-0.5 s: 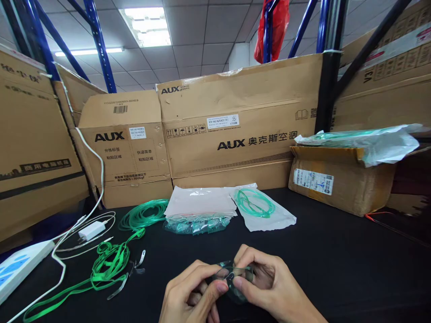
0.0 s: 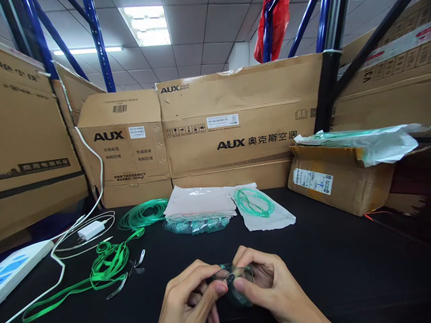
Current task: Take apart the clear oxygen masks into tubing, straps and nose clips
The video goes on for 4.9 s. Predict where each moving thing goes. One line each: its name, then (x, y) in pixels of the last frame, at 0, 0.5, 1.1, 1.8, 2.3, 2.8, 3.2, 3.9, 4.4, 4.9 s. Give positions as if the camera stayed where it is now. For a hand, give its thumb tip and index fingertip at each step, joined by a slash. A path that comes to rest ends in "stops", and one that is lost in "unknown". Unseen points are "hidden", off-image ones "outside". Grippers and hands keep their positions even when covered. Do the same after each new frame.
clear green oxygen mask with metal nose clip: (234, 282) (234, 282) (233, 283) (233, 284) (234, 285) (230, 292) (231, 292) (229, 286) (228, 288) (229, 292)
right hand: (232, 283)/(238, 285) (233, 283)/(234, 284) (231, 283)/(230, 284) (233, 284)/(233, 283) (241, 297)/(241, 283) (235, 314)/(237, 303) (232, 314)/(237, 308) (227, 306)/(236, 307) (226, 310)/(235, 316) (229, 309)/outside

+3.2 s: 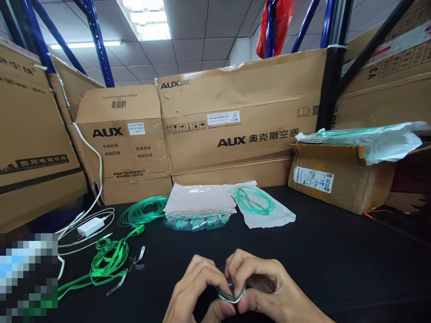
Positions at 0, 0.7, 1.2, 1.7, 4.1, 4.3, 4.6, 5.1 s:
clear green oxygen mask with metal nose clip: (231, 289) (229, 283) (228, 285) (229, 289) (232, 277) (232, 278) (232, 278) (235, 290)
left hand: (234, 305)/(230, 298) (233, 303)/(229, 299) (232, 306)/(229, 303) (236, 312)/(230, 308) (222, 293)/(231, 295) (224, 292)/(233, 297) (224, 291)/(233, 301) (221, 294)/(228, 296)
right hand: (233, 311)/(237, 305) (227, 303)/(237, 304) (226, 307)/(235, 312) (230, 306)/(236, 322) unknown

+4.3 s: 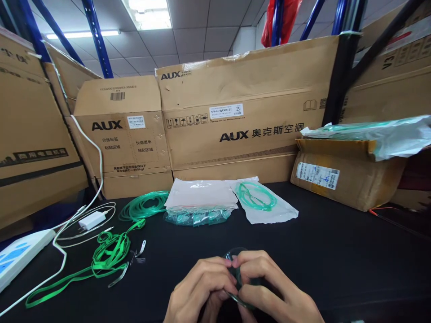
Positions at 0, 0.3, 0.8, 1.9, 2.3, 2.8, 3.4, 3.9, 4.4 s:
clear green oxygen mask with metal nose clip: (235, 274) (235, 274) (238, 286) (232, 276) (235, 280) (236, 285) (234, 285) (237, 289) (243, 307)
left hand: (226, 288)/(236, 293) (227, 287)/(235, 297) (223, 290)/(231, 292) (234, 292)/(237, 302) (226, 294)/(230, 291) (239, 306)/(237, 292) (234, 296)/(237, 292) (241, 303)/(238, 300) outside/(245, 312)

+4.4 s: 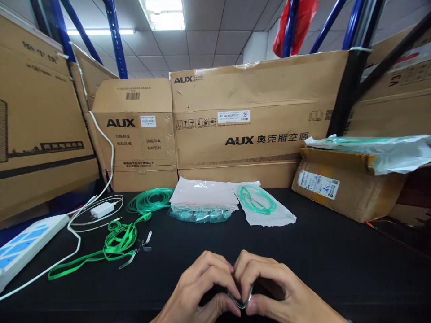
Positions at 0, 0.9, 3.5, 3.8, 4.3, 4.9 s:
clear green oxygen mask with metal nose clip: (239, 292) (233, 285) hidden (261, 258) (262, 249) (250, 246)
green elastic strap: hidden hidden (196, 197) (214, 260) (198, 257) (201, 249)
left hand: (244, 307)/(240, 296) (233, 297)/(237, 305) (191, 181)/(188, 183) (187, 233)/(186, 237) (248, 281)/(241, 272) (235, 257)/(240, 258)
right hand: (239, 306)/(245, 310) (236, 303)/(245, 321) unknown

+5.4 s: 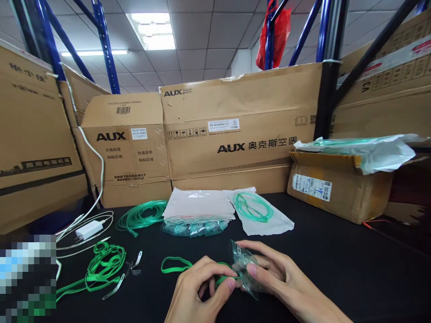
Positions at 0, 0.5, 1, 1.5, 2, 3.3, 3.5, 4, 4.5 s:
clear green oxygen mask with metal nose clip: (244, 268) (243, 270) (236, 276) (237, 275) (234, 281) (237, 284) (238, 283) (239, 281) (240, 268)
green elastic strap: (192, 267) (191, 266) (192, 264) (192, 269) (189, 276) (208, 292) (209, 292) (218, 290) (218, 281)
left hand: (232, 277)/(237, 279) (232, 280)/(236, 280) (230, 280)/(233, 281) (233, 285)/(236, 276) (231, 290)/(239, 278) (223, 287)/(230, 281) (224, 288)/(231, 272) (212, 261)/(221, 258) (213, 250)/(220, 253)
right hand: (248, 260)/(235, 243) (242, 266)/(233, 250) (242, 277)/(239, 282) (242, 270)/(244, 282) (237, 278)/(238, 288) (254, 256)/(253, 261) (240, 272)/(241, 254) (235, 287)/(232, 268) (244, 273)/(240, 255)

